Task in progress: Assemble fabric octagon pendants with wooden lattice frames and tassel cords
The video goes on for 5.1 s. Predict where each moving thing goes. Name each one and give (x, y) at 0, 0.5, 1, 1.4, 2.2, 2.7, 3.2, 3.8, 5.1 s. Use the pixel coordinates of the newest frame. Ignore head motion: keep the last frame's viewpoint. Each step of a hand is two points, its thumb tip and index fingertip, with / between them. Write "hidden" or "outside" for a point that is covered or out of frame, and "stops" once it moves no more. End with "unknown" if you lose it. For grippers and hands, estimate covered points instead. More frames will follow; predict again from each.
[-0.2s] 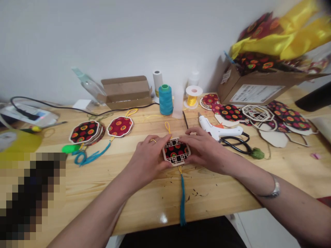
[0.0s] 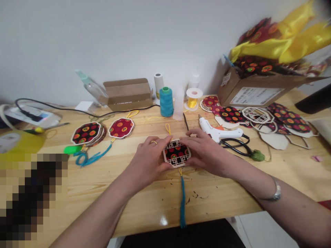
left hand: (172, 163)/(173, 137) (171, 163)/(172, 138) (172, 163)/(173, 138) (174, 165)/(174, 139) (174, 152)/(159, 126) (142, 122)/(158, 132) (142, 124)/(159, 132) (157, 136)/(152, 126) (174, 164)/(172, 136)
right hand: (186, 159)/(178, 147) (186, 159)/(177, 145) (187, 160)/(177, 146) (188, 156)/(180, 141) (201, 132)/(195, 125) (202, 124)/(193, 129) (202, 122)/(191, 130) (199, 129)/(192, 130) (186, 160)/(179, 141)

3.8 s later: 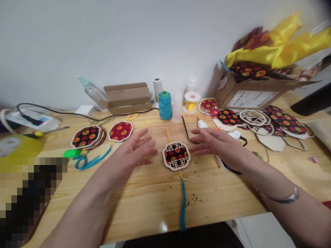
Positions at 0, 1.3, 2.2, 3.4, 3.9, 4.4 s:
left hand: (156, 139)/(151, 130) (173, 166)/(171, 139) (173, 166)/(170, 141) (174, 168)/(173, 142) (161, 143)/(155, 131) (148, 162)/(155, 159)
right hand: (197, 131)/(190, 132) (185, 162)/(178, 143) (185, 160)/(178, 144) (185, 163)/(177, 144) (183, 165)/(173, 148) (179, 168)/(173, 143)

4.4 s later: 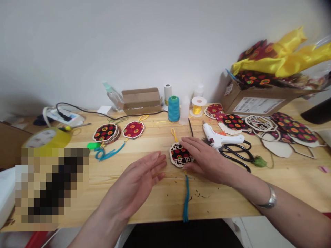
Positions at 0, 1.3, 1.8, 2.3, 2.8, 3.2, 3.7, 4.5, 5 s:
left hand: (158, 155)/(163, 154) (157, 155)/(167, 156) (159, 158)/(168, 156) (158, 157)/(166, 156) (180, 156)/(174, 147) (181, 161)/(177, 144) (182, 164)/(180, 144) (180, 160)/(176, 139) (179, 160)/(178, 138)

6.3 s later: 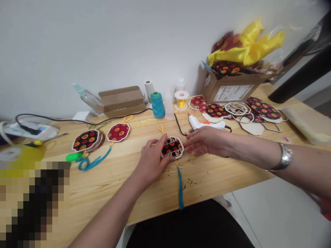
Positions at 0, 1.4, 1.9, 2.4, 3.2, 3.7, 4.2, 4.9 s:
lattice fabric pendant with teal tassel: (172, 148) (162, 167) (161, 168) (161, 169) (162, 168) (158, 176) (146, 218) (123, 175)
left hand: (171, 154)/(167, 135) (161, 176)/(159, 152) (150, 172)/(145, 155) (130, 178)/(143, 173) (134, 177)/(142, 172) (138, 234)/outside (142, 230)/(152, 226) (116, 181)/(119, 193)
right hand: (187, 143)/(186, 139) (168, 181)/(158, 157) (169, 180)/(161, 156) (169, 180)/(161, 157) (170, 179)/(164, 159) (168, 186)/(160, 167) (158, 227)/(147, 205) (155, 188)/(153, 145)

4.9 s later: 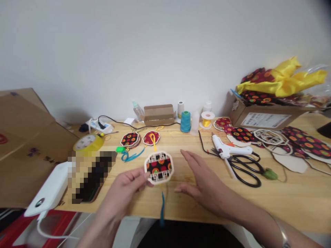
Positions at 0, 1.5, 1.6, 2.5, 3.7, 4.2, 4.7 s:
lattice fabric pendant with teal tassel: (159, 168) hidden hidden hidden (152, 134) stops
right hand: (178, 189)/(180, 152) (187, 185)/(178, 175) (186, 185)/(179, 175) (186, 188)/(179, 176) (241, 138)/(228, 139) (248, 126)/(237, 124) (276, 135)/(274, 135)

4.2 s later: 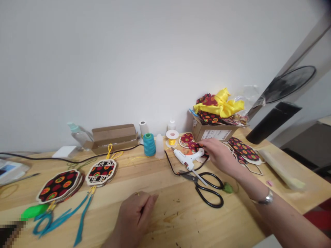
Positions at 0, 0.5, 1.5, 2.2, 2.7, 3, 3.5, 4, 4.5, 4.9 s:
wooden lattice frame: (228, 147) (224, 149) (172, 191) (146, 197) (148, 199) (152, 199) (148, 177) stops
plain octagon backing board: (238, 172) (238, 172) (238, 172) (238, 170) (238, 164) (240, 165) (150, 203) (155, 200) (163, 216) (161, 213)
black-handled scissors: (203, 184) (203, 184) (203, 184) (203, 184) (203, 184) (203, 184) (203, 184) (203, 184) (205, 187) (212, 193)
left hand: (154, 196)/(148, 215) (151, 194)/(153, 182) (152, 188)/(160, 184) (143, 182)/(139, 192) (144, 183)/(142, 193) (148, 185)/(149, 190) (141, 180)/(141, 170) (158, 212)/(154, 177) outside/(162, 199) (159, 233)/(160, 195)
right hand: (207, 147)/(199, 145) (227, 150)/(226, 149) (178, 174)/(175, 172) (232, 166)/(244, 169) (240, 166)/(245, 170) (247, 162)/(246, 163) (175, 208)/(160, 203) (176, 198)/(163, 197) (203, 188)/(204, 191) (217, 195)/(219, 201)

